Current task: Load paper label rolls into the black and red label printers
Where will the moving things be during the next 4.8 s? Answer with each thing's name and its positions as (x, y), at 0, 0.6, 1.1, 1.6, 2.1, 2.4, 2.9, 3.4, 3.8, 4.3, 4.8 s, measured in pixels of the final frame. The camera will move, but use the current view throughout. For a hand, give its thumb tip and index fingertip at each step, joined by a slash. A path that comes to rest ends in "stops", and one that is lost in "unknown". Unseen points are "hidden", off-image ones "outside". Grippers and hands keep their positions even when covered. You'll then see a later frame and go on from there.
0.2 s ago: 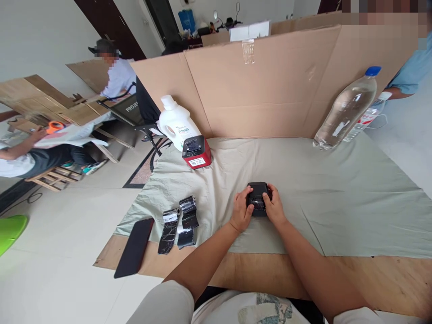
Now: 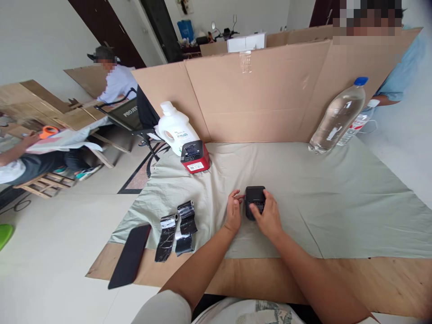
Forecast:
small black label printer: (255, 201) (315, 160) (325, 163) stops
red and black label printer: (195, 157) (195, 157) (195, 157) (193, 157) (225, 163) (259, 192) (262, 196) stops
left hand: (236, 201)/(239, 191) (258, 217)/(260, 204) (254, 217)/(256, 204) (178, 158)/(179, 158) (213, 169)/(211, 162) (246, 200)/(240, 189) (245, 198)/(243, 185) (247, 204)/(249, 185) (249, 201)/(242, 179) (256, 189)/(261, 184) (261, 197)/(264, 190)
right hand: (253, 204)/(263, 190) (307, 168)/(321, 158) (294, 168)/(300, 158) (202, 169)/(207, 155) (241, 188)/(238, 169) (276, 226)/(277, 203) (283, 199)/(275, 190) (268, 207)/(268, 198) (269, 207)/(282, 188) (277, 209)/(276, 190) (276, 208)/(275, 191)

